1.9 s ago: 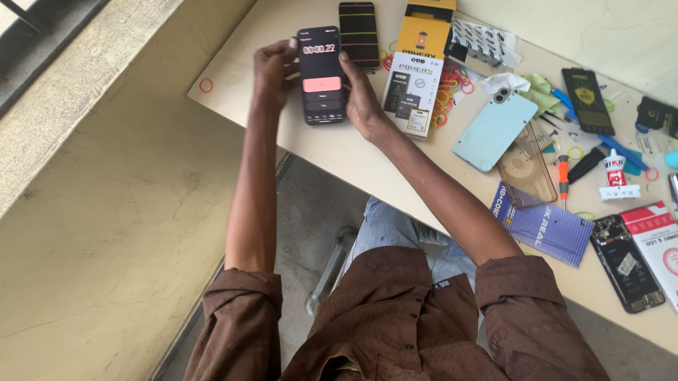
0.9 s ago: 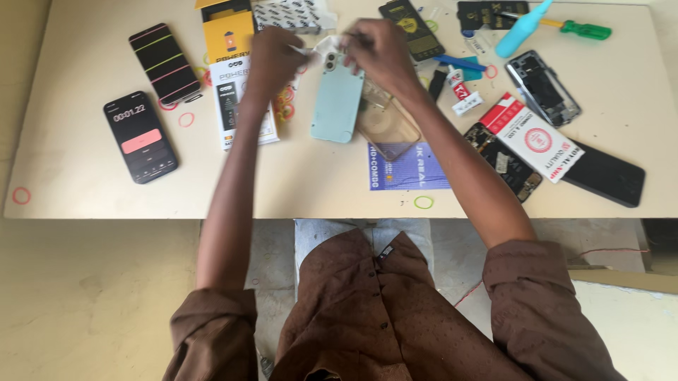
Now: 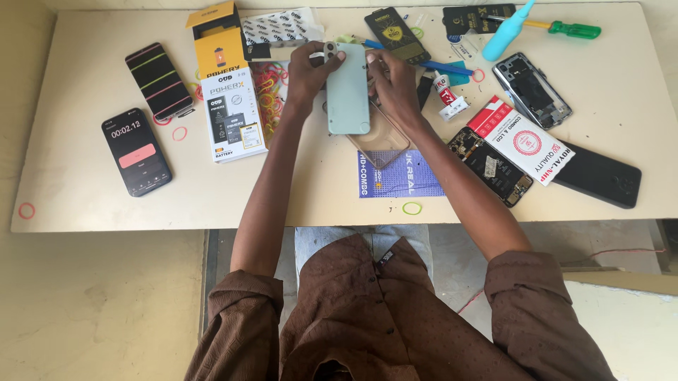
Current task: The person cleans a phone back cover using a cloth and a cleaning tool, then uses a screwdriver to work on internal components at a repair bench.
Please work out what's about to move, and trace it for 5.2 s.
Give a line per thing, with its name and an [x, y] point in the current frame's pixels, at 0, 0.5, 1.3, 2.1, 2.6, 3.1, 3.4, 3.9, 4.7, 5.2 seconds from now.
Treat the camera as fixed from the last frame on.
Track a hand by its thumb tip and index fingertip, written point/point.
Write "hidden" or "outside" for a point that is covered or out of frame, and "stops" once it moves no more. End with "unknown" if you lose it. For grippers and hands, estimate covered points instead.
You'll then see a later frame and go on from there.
black smartphone with stopwatch screen: [137, 151] [137, 151] [109, 147] [45, 165] [66, 166] stops
light blue phone: [347, 89] [342, 83] [320, 98] [311, 98] [320, 98] [322, 71] [310, 74] [313, 94] [314, 106] [305, 86]
white cleaning cloth: [317, 55] [312, 58] [319, 50] [312, 49] [303, 68] [311, 62] [317, 58] [328, 51] stops
clear brownish phone case: [379, 138] [379, 138] [379, 138] [379, 138] [379, 138] [379, 138] [368, 121] [349, 120] [349, 120] [346, 126]
purple screen protector packet: [400, 175] [400, 175] [400, 175] [400, 175] [400, 175] [400, 175] [400, 175] [400, 165] [423, 88] [388, 77]
left hand: [344, 59]/[333, 52] [339, 59]/[327, 52] [328, 66]/[321, 61] [321, 67]/[317, 62] [319, 65]/[317, 59] [302, 38]/[322, 36] [282, 38]/[318, 38] [312, 42]/[344, 72] [336, 63]/[339, 92] [291, 34]/[329, 62]
right hand: [370, 59]/[365, 63] [287, 116]/[276, 102] [136, 187]/[128, 146] [65, 203]/[79, 172] [338, 46]/[331, 34] [395, 71]/[393, 69] [375, 118]/[374, 104] [410, 170]/[399, 134] [433, 77]/[432, 63] [352, 132]/[357, 121]

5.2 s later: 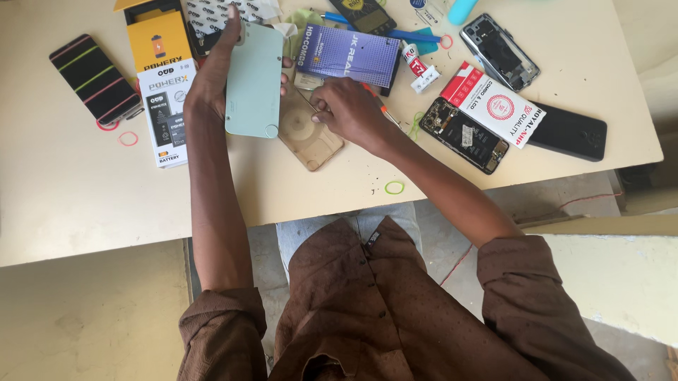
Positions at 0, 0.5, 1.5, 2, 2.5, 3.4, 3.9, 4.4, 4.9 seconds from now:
light blue phone: [254, 78] [277, 79] [291, 102] [286, 85] [287, 83] [277, 83] [282, 77] [279, 79] [277, 82]
purple screen protector packet: [349, 56] [342, 51] [288, 68] stops
black pry tool with metal tip: hidden hidden [391, 62] [394, 69] [395, 72] [345, 23] [344, 20] [341, 35] [335, 43]
left hand: [230, 11]/[280, 42] [239, 17]/[293, 20] [291, 39]/[334, 65] [263, 22]/[315, 38] [257, 20]/[309, 32] [242, 18]/[291, 27] [237, 14]/[300, 35] [235, 16]/[296, 29] [234, 19]/[290, 26]
right hand: [316, 121]/[320, 108] [380, 73]/[397, 56] [384, 63]/[399, 47] [393, 71]/[394, 52] [390, 75]/[392, 47] [338, 29]/[318, 26] [325, 34]/[321, 18] [309, 51]/[310, 37] [308, 56]/[309, 40]

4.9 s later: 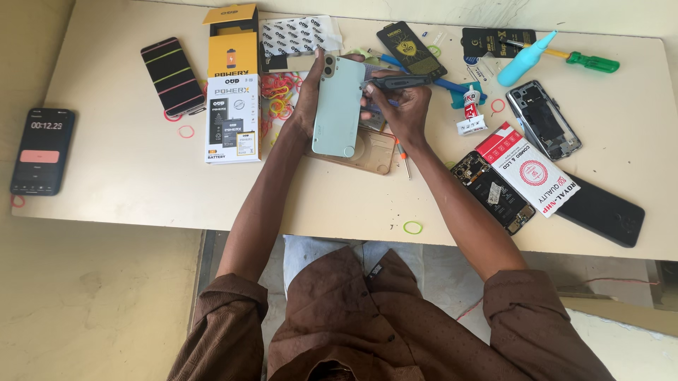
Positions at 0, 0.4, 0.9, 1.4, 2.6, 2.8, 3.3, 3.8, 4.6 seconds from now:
light blue phone: [339, 106] [339, 108] [339, 111] [340, 107] [329, 105] [327, 108] [334, 95] [348, 97] [353, 100]
black pry tool with metal tip: [400, 81] [397, 86] [401, 100] [408, 83] [402, 94] [400, 98] [417, 80] [405, 89] [400, 95]
left hand: [316, 49]/[361, 61] [318, 49]/[363, 63] [335, 55]/[373, 77] [326, 53]/[369, 64] [327, 47]/[372, 69] [333, 50]/[373, 80] [311, 37]/[362, 45] [308, 54]/[356, 39] [320, 69]/[352, 42]
right hand: [372, 89]/[375, 75] [370, 91]/[374, 79] [371, 103]/[373, 97] [376, 90]/[381, 75] [368, 98]/[371, 90] [366, 108]/[369, 98] [383, 80]/[388, 66] [377, 80]/[382, 66] [372, 81]/[378, 73]

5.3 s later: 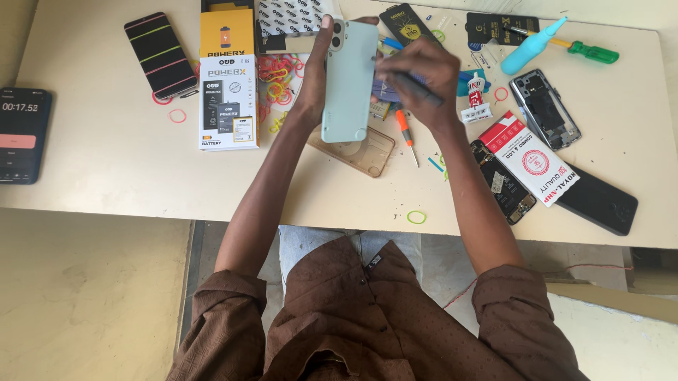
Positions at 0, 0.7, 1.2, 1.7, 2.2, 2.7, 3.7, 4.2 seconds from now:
light blue phone: [349, 80] [357, 81] [354, 85] [350, 86] [342, 99] [342, 98] [335, 94] [350, 89]
black pry tool with metal tip: [412, 86] [416, 71] [415, 79] [419, 81] [420, 94] [418, 92] [452, 77] [409, 103]
left hand: [322, 22]/[374, 23] [314, 31]/[366, 15] [317, 25]/[371, 19] [363, 77]/[372, 29] [363, 95]/[376, 54] [363, 92]/[373, 53] [359, 89]/[372, 42] [364, 81]/[377, 35]
right hand: [380, 71]/[381, 67] [390, 61]/[394, 45] [388, 67]/[392, 56] [388, 71]/[391, 62] [387, 91]/[387, 82] [387, 89]/[389, 78] [414, 61]/[406, 56] [379, 79]/[378, 67]

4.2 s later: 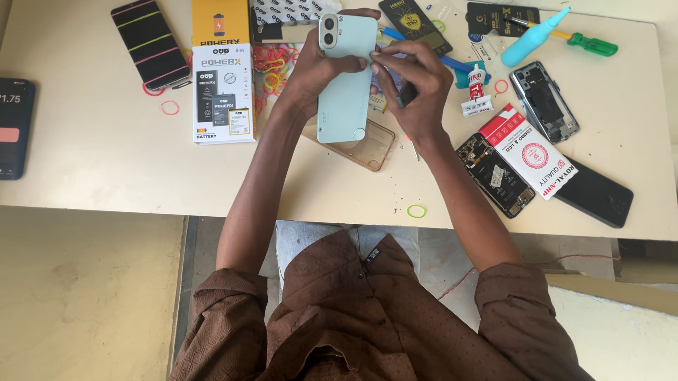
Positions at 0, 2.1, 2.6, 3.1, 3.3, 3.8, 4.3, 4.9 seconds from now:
light blue phone: [345, 78] [354, 117] stops
black pry tool with metal tip: [406, 93] [394, 102] stops
green screwdriver handle: [592, 44] hidden [386, 36] [386, 38] [373, 50] [349, 22] [347, 27] [356, 40]
yellow screwdriver shaft: [555, 33] hidden [411, 4] outside outside outside outside outside
left hand: [359, 69]/[373, 20] [365, 58]/[369, 35] [386, 47]/[370, 35] [383, 38]/[377, 35] [372, 51]/[365, 15] [366, 26]/outside [367, 34]/[369, 5] [375, 47]/[379, 24]

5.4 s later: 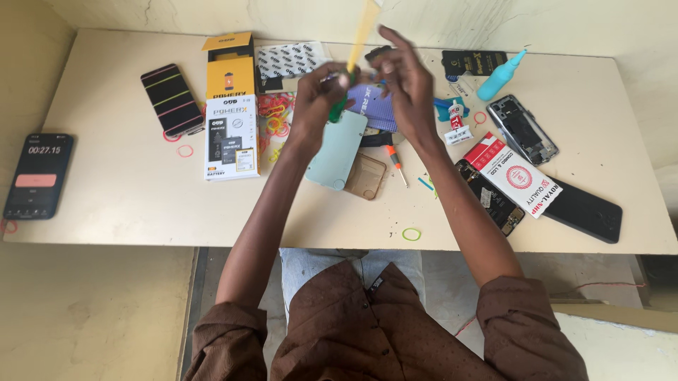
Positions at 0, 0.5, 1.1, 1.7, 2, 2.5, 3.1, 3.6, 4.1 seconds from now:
green screwdriver handle: [338, 107] [452, 36] [407, 46] [401, 48] [398, 53] [392, 56] [390, 59] [384, 55] [382, 59]
yellow screwdriver shaft: [362, 34] [372, 59] [378, 101] [375, 102] [374, 102] [371, 105] stops
left hand: [348, 77]/[358, 69] [360, 79]/[359, 49] [366, 121]/[375, 114] [365, 122]/[373, 116] stops
right hand: [376, 66]/[377, 35] [443, 45]/[446, 25] [402, 57]/[415, 19] [400, 60]/[407, 19] [397, 61]/[399, 24] [393, 69]/[385, 53] [384, 71]/[387, 42] [373, 55]/[382, 34] [358, 66]/[376, 33]

